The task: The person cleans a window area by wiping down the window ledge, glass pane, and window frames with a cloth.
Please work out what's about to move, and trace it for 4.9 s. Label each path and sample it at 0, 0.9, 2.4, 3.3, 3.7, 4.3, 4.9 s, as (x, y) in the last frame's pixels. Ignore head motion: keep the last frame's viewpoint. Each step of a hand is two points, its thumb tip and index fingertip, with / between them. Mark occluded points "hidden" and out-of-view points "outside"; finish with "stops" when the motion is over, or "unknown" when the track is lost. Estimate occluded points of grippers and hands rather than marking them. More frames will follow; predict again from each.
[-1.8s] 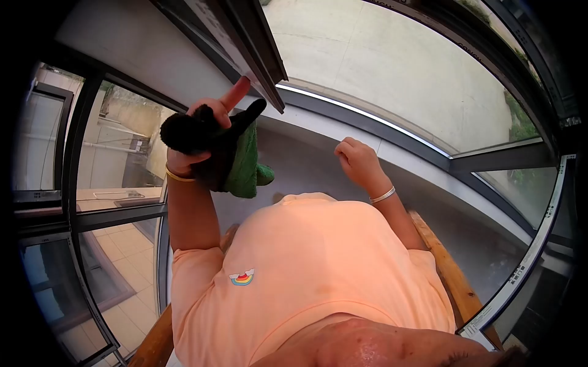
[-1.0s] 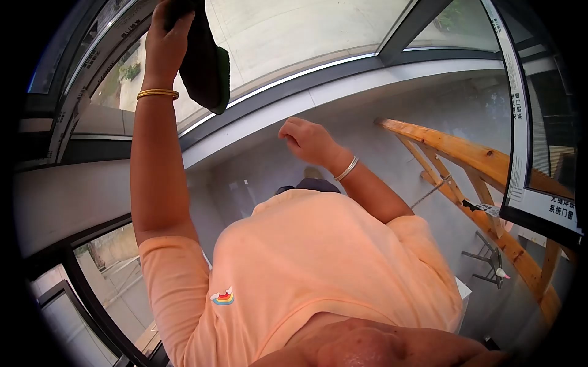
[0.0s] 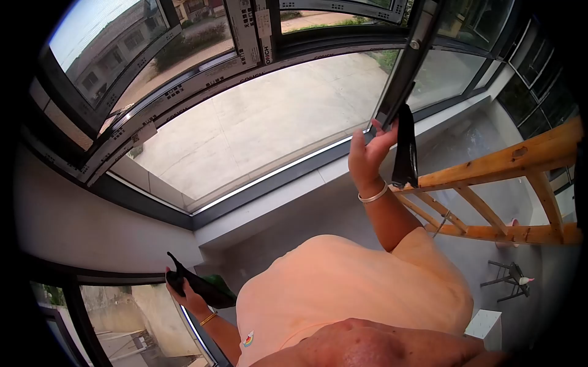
green and black cleaning cloth: (202, 286) (229, 264) (277, 55) (265, 194) (272, 168) (344, 170) (369, 142)
dark-framed window screen sash with white tape: (409, 50) outside outside outside outside hidden hidden
left hand: (182, 279)/(169, 271) (216, 259)/(203, 249) (240, 194)/(235, 191) (266, 204)/(245, 159) (257, 164)/(246, 145) (318, 192)/(313, 188) (292, 226)/(289, 230)
right hand: (357, 131)/(391, 113) (272, 215)/(266, 180) (293, 49)/(292, 26) (262, 189)/(244, 165) (286, 169)/(287, 148) (344, 165)/(349, 167) (364, 140)/(369, 133)

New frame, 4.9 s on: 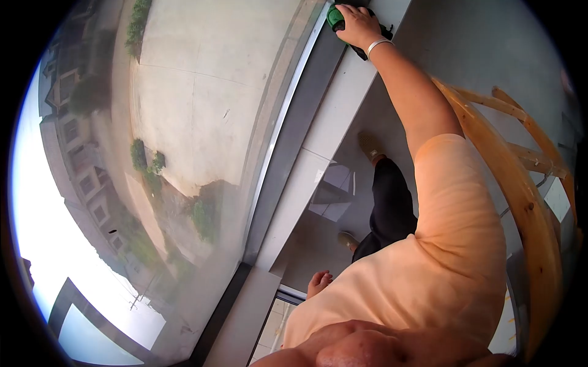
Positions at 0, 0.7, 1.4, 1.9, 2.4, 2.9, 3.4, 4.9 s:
green and black cleaning cloth: (354, 26) (278, 200) (258, 253) (265, 272) (258, 265) (275, 271) (259, 267) (265, 267)
left hand: (326, 274)/(326, 272) (329, 293)/(330, 291) (345, 286)/(344, 284) (345, 284)/(345, 282) unknown
right hand: (342, 29)/(338, 5) (274, 209)/(261, 199) (256, 256)/(247, 252) (262, 275)/(257, 273) (261, 267)/(256, 268) (271, 272)/(272, 272) (271, 273)/(259, 270) (268, 268)/(263, 271)

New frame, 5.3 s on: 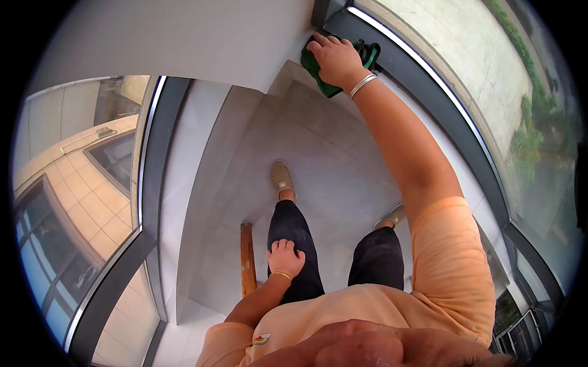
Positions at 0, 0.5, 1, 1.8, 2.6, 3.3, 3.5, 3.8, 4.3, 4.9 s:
green and black cleaning cloth: (334, 64) (326, 59) (326, 66) (456, 180) (422, 143) (362, 77) (406, 114) (459, 177) (459, 184) (442, 200)
left hand: (298, 252)/(292, 246) (298, 253)/(292, 247) (301, 253)/(295, 248) (319, 254)/(311, 249) (312, 255)/(305, 250) (306, 251)/(300, 246) (314, 250)/(307, 244) (311, 230)/(306, 223) (303, 148)/(298, 139) (386, 169)/(390, 164)
right hand: (326, 61)/(311, 48) (314, 54)/(300, 43) (315, 74)/(296, 64) (447, 191)/(445, 178) (416, 154)/(405, 144) (344, 82)/(340, 66) (394, 114)/(392, 97) (455, 172)/(464, 160) (464, 178)/(473, 171) (448, 204)/(457, 192)

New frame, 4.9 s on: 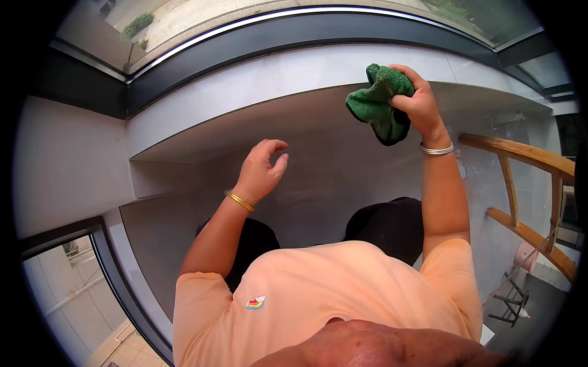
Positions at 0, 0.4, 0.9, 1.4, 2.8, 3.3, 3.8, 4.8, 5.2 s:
green and black cleaning cloth: (381, 103) (344, 152) (302, 168) (305, 163) (201, 154) (168, 166) (259, 129) (405, 103) (416, 97)
left hand: (283, 155)/(283, 145) (272, 170)/(271, 158) (295, 179)/(294, 150) (283, 179)/(296, 151) (207, 155)/(179, 138) (140, 173)/(146, 155) (240, 131)/(235, 113) (398, 99)/(394, 92) (427, 89)/(423, 65)
right hand: (392, 97)/(383, 72) (366, 138)/(341, 117) (326, 153)/(312, 130) (325, 151)/(317, 146) (158, 128)/(161, 101) (129, 147)/(134, 137) (221, 81)/(229, 74) (376, 69)/(381, 65) (429, 50)/(432, 49)

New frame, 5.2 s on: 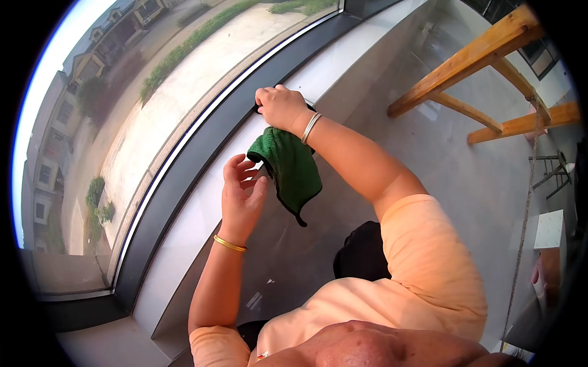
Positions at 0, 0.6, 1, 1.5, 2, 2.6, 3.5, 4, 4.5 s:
green and black cleaning cloth: (287, 163) (337, 82) (386, 54) (378, 38) (359, 50) (336, 73) outside outside outside
left hand: (263, 178)/(245, 156) (277, 157)/(272, 123) (276, 156)/(272, 122) (278, 155)/(274, 123) (275, 156)/(272, 122) (283, 153)/(270, 121) stops
right hand: (260, 109)/(263, 103) (339, 41)/(342, 37) (397, 25)/(398, 29) (367, 22)/(370, 21) (350, 18)/(350, 15) (299, 83)/(286, 82) outside outside outside

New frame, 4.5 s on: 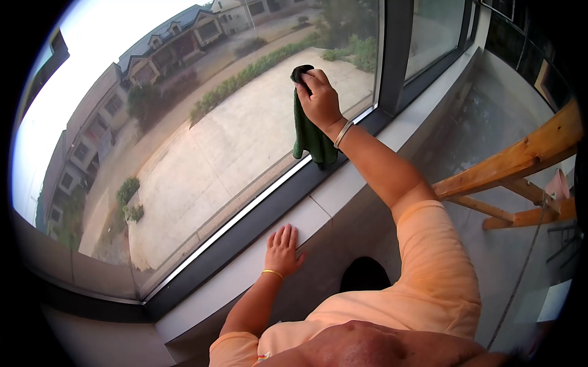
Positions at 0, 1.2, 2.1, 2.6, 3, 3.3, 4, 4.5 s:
green and black cleaning cloth: (312, 124) (281, 78) (198, 129) (173, 174) (121, 159) (164, 229) (104, 215) (89, 145)
left hand: (304, 252)/(294, 227) (303, 253)/(294, 228) (302, 254)/(292, 229) (297, 261)/(288, 245) (259, 328)/(248, 319) (256, 333)/(248, 323) (251, 336)/(246, 329) (248, 346)/(242, 338)
right hand: (297, 84)/(300, 77) outside (166, 59)/(154, 46) (142, 123)/(121, 121) (83, 199)/(70, 190) (131, 223)/(123, 226) (90, 247)/(81, 250) unknown

